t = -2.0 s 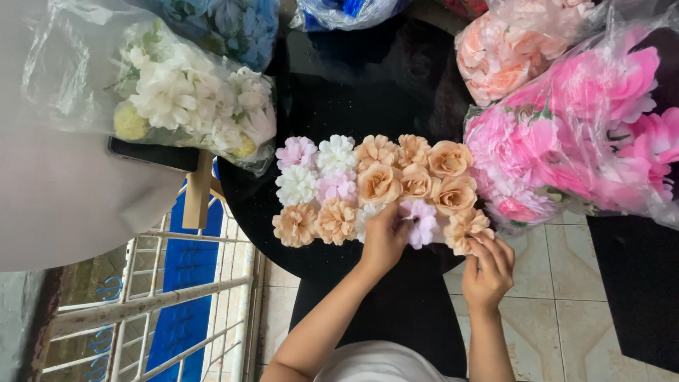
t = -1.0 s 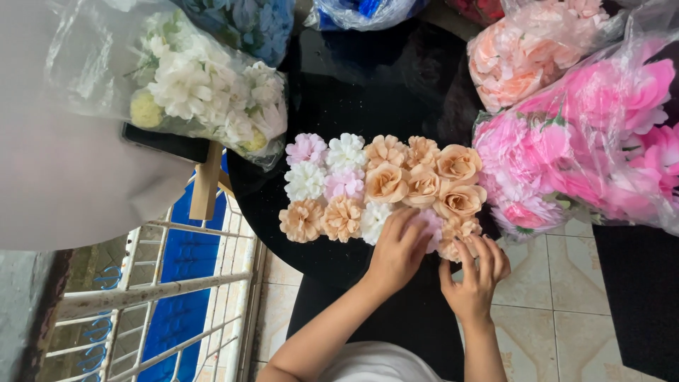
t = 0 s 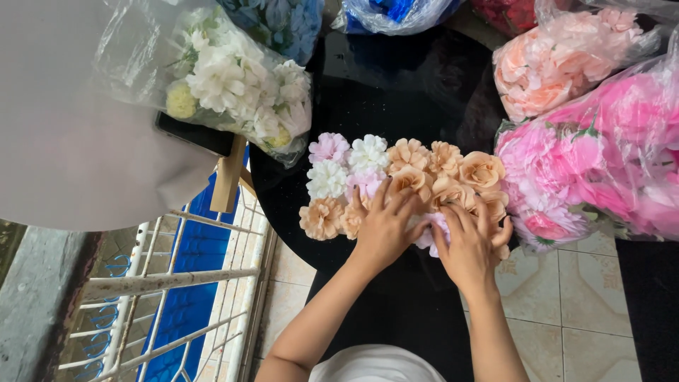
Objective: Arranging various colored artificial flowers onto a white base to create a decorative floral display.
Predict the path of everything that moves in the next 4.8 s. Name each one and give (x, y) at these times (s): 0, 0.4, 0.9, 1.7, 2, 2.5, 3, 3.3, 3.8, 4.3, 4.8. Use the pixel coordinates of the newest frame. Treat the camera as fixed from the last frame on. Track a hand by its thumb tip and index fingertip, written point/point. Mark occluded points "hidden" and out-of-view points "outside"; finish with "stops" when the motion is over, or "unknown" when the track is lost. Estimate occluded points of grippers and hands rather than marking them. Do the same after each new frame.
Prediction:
peach ruffled flower: (499, 244) (487, 245) (472, 245) (465, 247) (464, 250) (483, 249) (479, 248) (476, 247) (473, 254) stops
left hand: (427, 219)/(417, 199) (395, 232)/(395, 214) (311, 228)/(319, 215) (305, 218)/(305, 215) (315, 217)/(316, 213) (329, 211)/(312, 190) (336, 201)/(335, 187) (331, 192)/(327, 187) (426, 158)/(412, 136) (427, 168)/(417, 157) (328, 156)/(330, 140)
right hand: (433, 223)/(442, 210) (449, 234)/(453, 224) (487, 248)/(485, 243) (473, 245)/(469, 242) (474, 242)/(470, 238) (495, 244)/(509, 230) (492, 247)/(507, 227) (487, 250)/(510, 226) (427, 211)/(451, 181) (426, 211)/(447, 185) (467, 240)/(479, 218)

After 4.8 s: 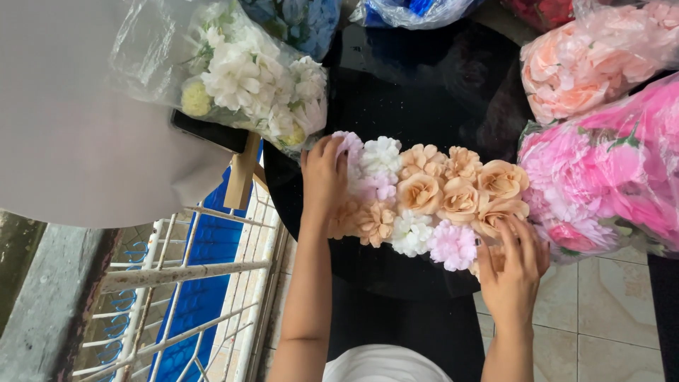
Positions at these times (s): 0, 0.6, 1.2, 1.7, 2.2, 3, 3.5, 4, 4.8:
left hand: (341, 154)/(343, 138) (339, 174)/(339, 165) (365, 228)/(353, 216) (385, 236)/(373, 210) (383, 236)/(376, 229) (382, 243)/(370, 225) (417, 221)/(413, 202) (424, 206)/(422, 209) (435, 222)/(431, 195)
right hand: (482, 245)/(496, 223) (472, 248)/(482, 230) (401, 259)/(393, 258) (395, 252)/(387, 252) (396, 254)/(388, 254) (397, 254)/(388, 255) (400, 256)/(397, 259) (398, 257)/(394, 257) (475, 241)/(481, 224)

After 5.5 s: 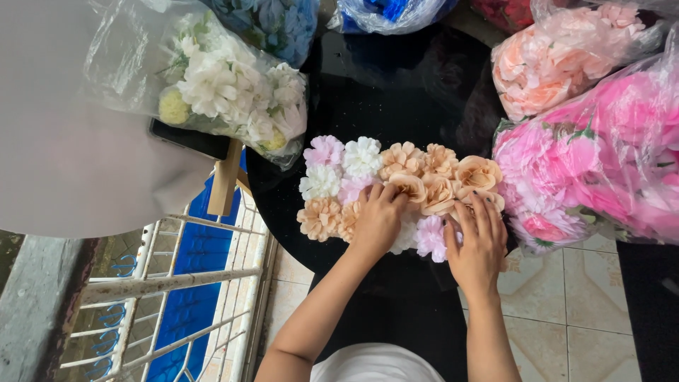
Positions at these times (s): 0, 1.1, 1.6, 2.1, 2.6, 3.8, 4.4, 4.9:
peach ruffled flower: (348, 221) (348, 221) (348, 221) (348, 221) (352, 220) (341, 217) (418, 237) (442, 241)
lilac flower: (432, 238) (432, 238) (432, 238) (432, 238) (432, 238) (434, 238) (477, 241) (510, 260)
left hand: (404, 205)/(404, 204) (398, 222)/(395, 211) (349, 234)/(346, 226) (358, 233)/(360, 219) (360, 236)/(358, 226) (349, 231)/(341, 225) (420, 255)/(414, 253) (446, 258)/(440, 250)
right hand: (449, 221)/(457, 204) (468, 238)/(469, 221) (420, 244)/(419, 230) (394, 249)/(396, 234) (393, 248)/(394, 234) (436, 259)/(446, 240) (479, 255)/(484, 245) (507, 277)/(517, 266)

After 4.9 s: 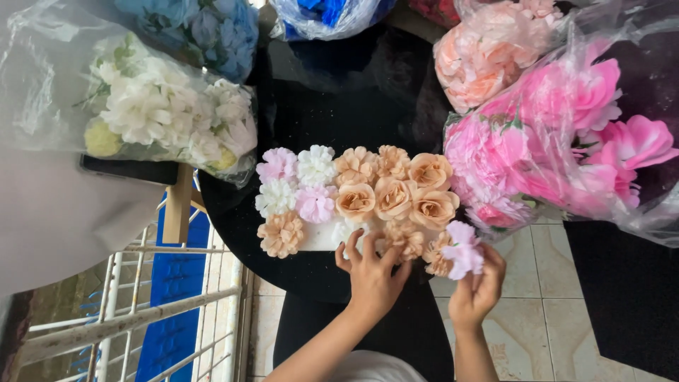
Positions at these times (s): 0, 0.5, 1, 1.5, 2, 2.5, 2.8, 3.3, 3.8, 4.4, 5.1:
white flower: (349, 232) (349, 232) (349, 232) (349, 232) (349, 232) (354, 237) (384, 237) (414, 242) (412, 244) (348, 262) (234, 262)
lilac flower: (463, 250) (407, 267) (324, 241) (296, 236) (278, 245) (305, 242) (325, 241) (351, 238) (348, 237) (324, 244) (324, 244)
peach ruffled flower: (439, 254) (439, 254) (432, 244) (437, 237) (419, 250) stops
left hand: (407, 255)/(400, 248) (402, 270)/(406, 254) (318, 245)/(312, 225) (292, 242)/(279, 222) (282, 241)/(271, 230) (314, 246)/(304, 225) (335, 245)/(319, 220) (357, 242)/(343, 216) (353, 238)/(338, 212) (328, 268)/(334, 253) (239, 268)/(235, 247)
right hand: (467, 266)/(475, 253) (428, 283)/(431, 267) (434, 243)/(436, 247) (437, 233)/(441, 233) (428, 248)/(439, 238) (373, 244)/(365, 244) (401, 259)/(403, 249) (426, 270)/(431, 257) (425, 270)/(431, 258) (367, 275)/(368, 274) (288, 255)/(284, 239)

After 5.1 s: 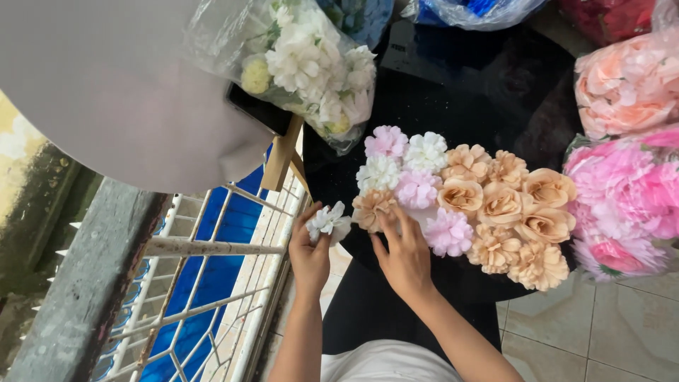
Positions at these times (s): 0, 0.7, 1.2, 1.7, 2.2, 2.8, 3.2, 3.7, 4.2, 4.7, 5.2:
peach ruffled flower: (375, 209) (402, 214) (416, 224) (410, 224) (413, 225) (427, 228) stops
white flower: (329, 223) (366, 215) (373, 217) (370, 216) (373, 217) (389, 213) stops
white flower: (379, 173) (379, 173) (379, 173) (379, 173) (379, 173) (381, 173) (387, 176) (385, 176) (383, 173) (428, 185) (426, 177)
lilac flower: (417, 188) (417, 188) (417, 188) (417, 188) (417, 188) (417, 188) (417, 188) (422, 194) (451, 173) (492, 170) (485, 181)
left hand: (323, 230)/(325, 209) (367, 212)/(349, 189) (368, 211)/(355, 194) (364, 212)/(357, 202) (362, 212)/(356, 202) (378, 180)/(368, 165) (385, 180)/(372, 172) (377, 181)/(368, 186) (372, 178)/(365, 173) (425, 193)/(415, 170) (421, 185)/(411, 163)
right hand: (375, 231)/(379, 215) (411, 224)/(409, 224) (417, 237)/(414, 235) (410, 232)/(405, 238) (406, 236)/(404, 241) (429, 251)/(434, 232) (484, 197)/(495, 175) (431, 199)/(440, 190) (457, 181)/(465, 179) (505, 170)/(508, 173) (494, 187)/(494, 188)

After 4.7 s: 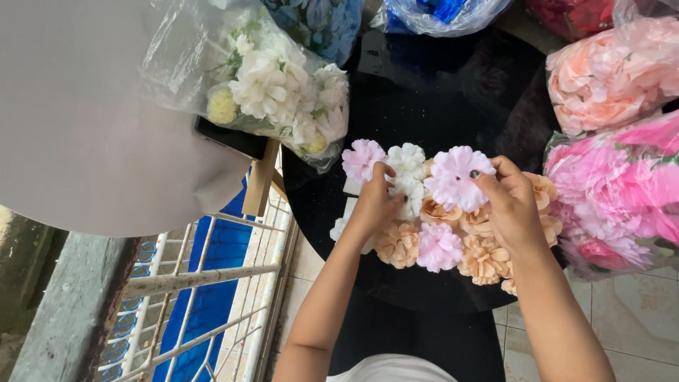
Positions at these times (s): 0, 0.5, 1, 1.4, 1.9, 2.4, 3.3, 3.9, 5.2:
white flower: (405, 193) (401, 186) (364, 187) (366, 188) (365, 190) (349, 197) (405, 200) (438, 204) (437, 203)
lilac flower: (459, 178) (452, 190) (405, 201) (393, 199) stops
peach rose: (439, 212) hidden hidden hidden hidden (434, 204) (493, 186) (524, 211) (360, 187)
left hand: (403, 201)/(393, 179) (399, 193)/(387, 172) (358, 193)/(345, 171) (360, 193)/(347, 173) (360, 195)/(351, 176) (337, 201)/(328, 184) (403, 202)/(384, 176) (428, 209)/(426, 179) (352, 186)/(349, 179)
right hand: (476, 174)/(480, 177) (467, 192)/(467, 192) (410, 204)/(419, 182) (403, 200)/(403, 182) (413, 202)/(404, 184) (430, 186)/(430, 171) (494, 193)/(493, 187) (524, 219)/(539, 210) (404, 269)/(411, 251)

